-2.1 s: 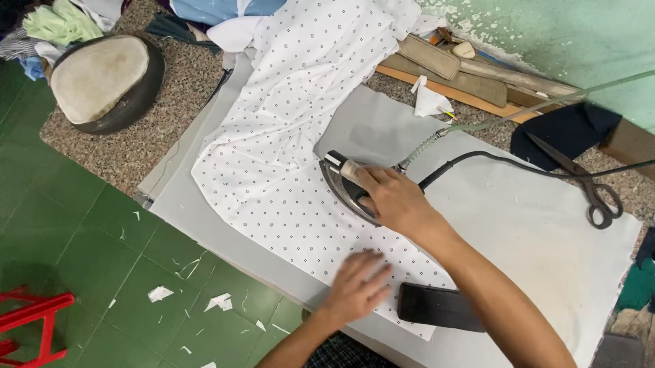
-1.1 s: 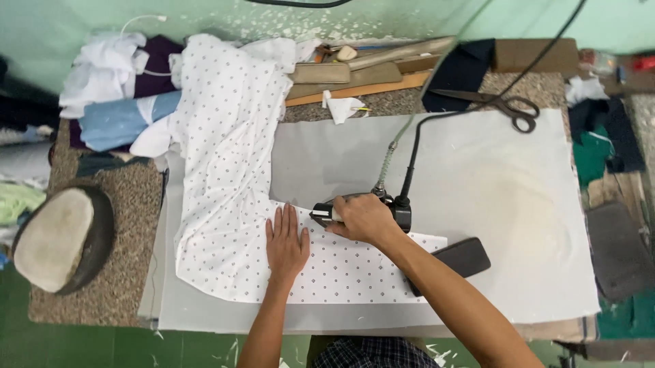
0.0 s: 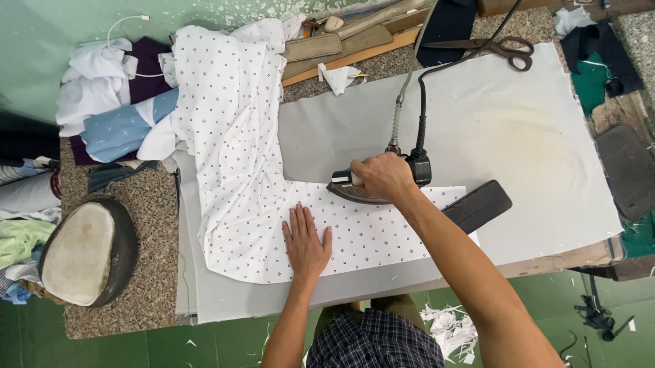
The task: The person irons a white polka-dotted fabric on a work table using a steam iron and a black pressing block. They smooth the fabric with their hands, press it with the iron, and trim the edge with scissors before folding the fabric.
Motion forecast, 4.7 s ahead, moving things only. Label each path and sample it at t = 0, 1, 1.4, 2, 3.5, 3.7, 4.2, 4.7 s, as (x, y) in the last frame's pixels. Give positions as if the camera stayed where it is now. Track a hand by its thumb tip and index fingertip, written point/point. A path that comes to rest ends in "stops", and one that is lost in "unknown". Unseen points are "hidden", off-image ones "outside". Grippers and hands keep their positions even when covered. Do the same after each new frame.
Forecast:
steam iron: (379, 181) (379, 178) (378, 179) (387, 178) (357, 178) (357, 176) (374, 174) (378, 171)
left hand: (330, 228)/(307, 209) (330, 226)/(307, 208) (332, 210)/(310, 196) (326, 195)/(305, 179) (341, 243)/(315, 242) (331, 237)/(304, 235) (323, 198)/(308, 183) (324, 197)/(307, 181)
right hand: (362, 187)/(364, 173) (354, 191)/(362, 173) (356, 187)/(350, 170) (364, 193)/(376, 174) (332, 184)/(345, 169) (333, 184)/(345, 169) (356, 182)/(359, 171) (360, 180)/(360, 167)

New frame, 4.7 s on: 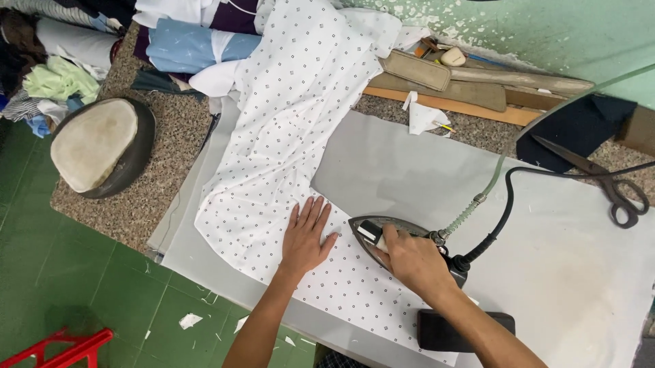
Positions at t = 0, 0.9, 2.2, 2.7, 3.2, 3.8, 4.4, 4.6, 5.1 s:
steam iron: (403, 249) (331, 275) (400, 255) (416, 259) (435, 272) (435, 272) (416, 269) (413, 266) (404, 255)
large dark tailor's scissors: (601, 177) (601, 177) (601, 177) (601, 177) (596, 182) (612, 228) (606, 219) stops
left hand: (337, 233)/(329, 205) (269, 299)/(244, 289) (330, 273)/(303, 252) (347, 268)/(326, 241) (431, 341)/(421, 311) outside/(514, 351) (346, 254)/(335, 232) (340, 240)/(331, 216) (335, 232)/(328, 206)
right hand: (380, 250)/(388, 234) (302, 289)/(309, 260) (373, 258)/(389, 240) (383, 266)/(392, 244) (574, 235)/(618, 210) (610, 271)/(626, 258) (395, 265)/(401, 241) (392, 265)/(393, 237) (378, 254)/(381, 227)

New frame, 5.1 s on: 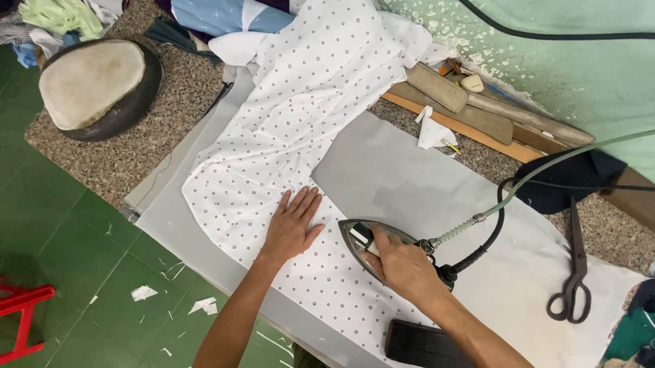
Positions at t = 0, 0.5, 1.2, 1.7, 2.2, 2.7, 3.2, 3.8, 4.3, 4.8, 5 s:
steam iron: (391, 258) (362, 216) (347, 218) (317, 212) (328, 210) (330, 212) (328, 214) stops
black pressing block: (434, 348) (434, 348) (434, 348) (434, 348) (434, 348) (436, 348) (382, 303) stops
left hand: (324, 224)/(322, 196) (325, 230)/(307, 190) (287, 267)/(257, 245) (291, 265)/(252, 246) (289, 276)/(255, 257) outside/(452, 341) (386, 326)/(386, 294) (298, 257)/(261, 244) (288, 260)/(249, 249) stops
right hand: (366, 252)/(373, 227) (337, 218)/(355, 209) (321, 218)/(337, 205) (288, 230)/(302, 211) (298, 224)/(311, 205) (296, 229)/(313, 203) (296, 229)/(313, 204) (297, 230)/(308, 205) (294, 233)/(311, 209) (290, 236)/(307, 209) (301, 228)/(302, 203)

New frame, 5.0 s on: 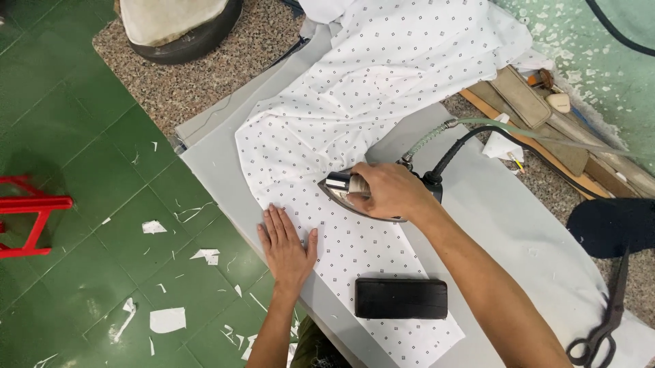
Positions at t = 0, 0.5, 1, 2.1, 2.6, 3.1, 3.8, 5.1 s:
steam iron: (377, 191) (376, 192) (399, 200) (409, 202) (408, 202) (409, 204) (407, 202) (471, 240)
black pressing block: (401, 298) (401, 298) (401, 298) (401, 298) (402, 297) (357, 272) (331, 248) (364, 249)
left hand: (316, 230)/(281, 210) (326, 225)/(292, 202) (333, 220)/(302, 196) (395, 298)/(386, 261) (409, 333)/(413, 295) (365, 294)/(362, 264) (351, 265)/(336, 235) (374, 268)/(376, 240)
right hand: (351, 200)/(355, 176) (344, 198)/(352, 175) (373, 192)/(392, 186) (371, 194)/(396, 183) (371, 194)/(398, 184) (375, 193)/(397, 185) (372, 195)/(397, 184) (459, 224)/(471, 225)

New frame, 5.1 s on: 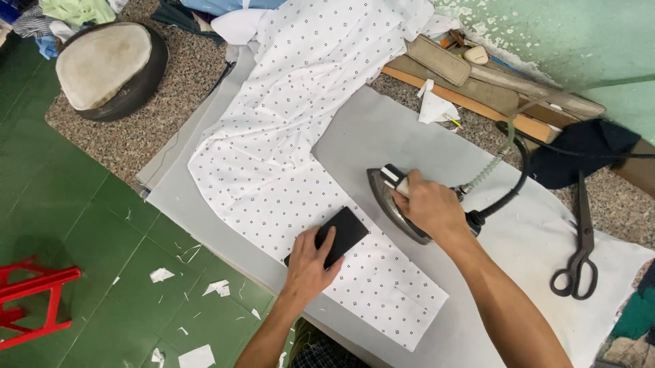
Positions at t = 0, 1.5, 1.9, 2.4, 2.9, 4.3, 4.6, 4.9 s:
steam iron: (416, 205) (413, 242) (388, 237) (410, 264) (402, 257) (433, 279) (443, 292) (448, 301)
black pressing block: (329, 240) (312, 190) stops
left hand: (342, 255)/(335, 228) (467, 330)/(441, 296) (470, 333)/(438, 296) (462, 336)/(438, 307) (462, 322)/(441, 296) (463, 321)/(449, 300) (427, 333)/(403, 310) (418, 342)/(388, 318)
right hand: (400, 194)/(414, 192) (381, 234)/(398, 220) (356, 224)/(376, 219) (383, 255)/(400, 247) (374, 253)/(389, 239) (403, 280)/(417, 258) (412, 290)/(425, 266) (419, 295)/(423, 263)

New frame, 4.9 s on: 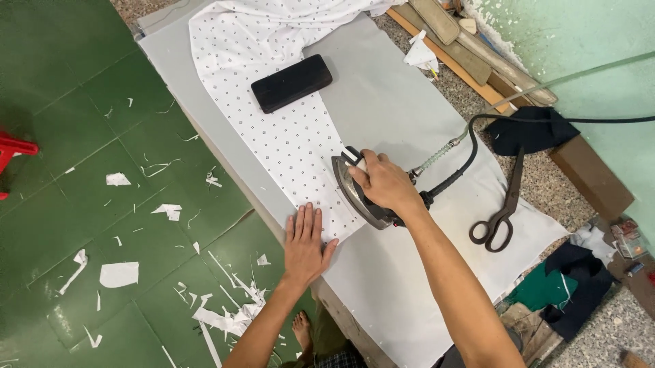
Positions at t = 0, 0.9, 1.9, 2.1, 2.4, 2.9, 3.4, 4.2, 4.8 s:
steam iron: (375, 188) (367, 185) (371, 194) (369, 195) (369, 194) (368, 193) (362, 188) (360, 182) (370, 199)
left hand: (339, 240)/(319, 210) (301, 235)/(282, 214) (304, 231)/(285, 212) (305, 232)/(284, 213) (305, 231)/(285, 212) (307, 231)/(285, 211) (319, 231)/(296, 207) (303, 194)/(282, 171) (303, 192)/(277, 168)
right hand: (351, 166)/(365, 155) (350, 171)/(365, 167) (354, 182)/(364, 172) (354, 177)/(360, 162) (354, 175)/(359, 159) (344, 174)/(363, 168) (340, 173)/(361, 174) (339, 162)/(359, 167) (351, 181)/(371, 185)

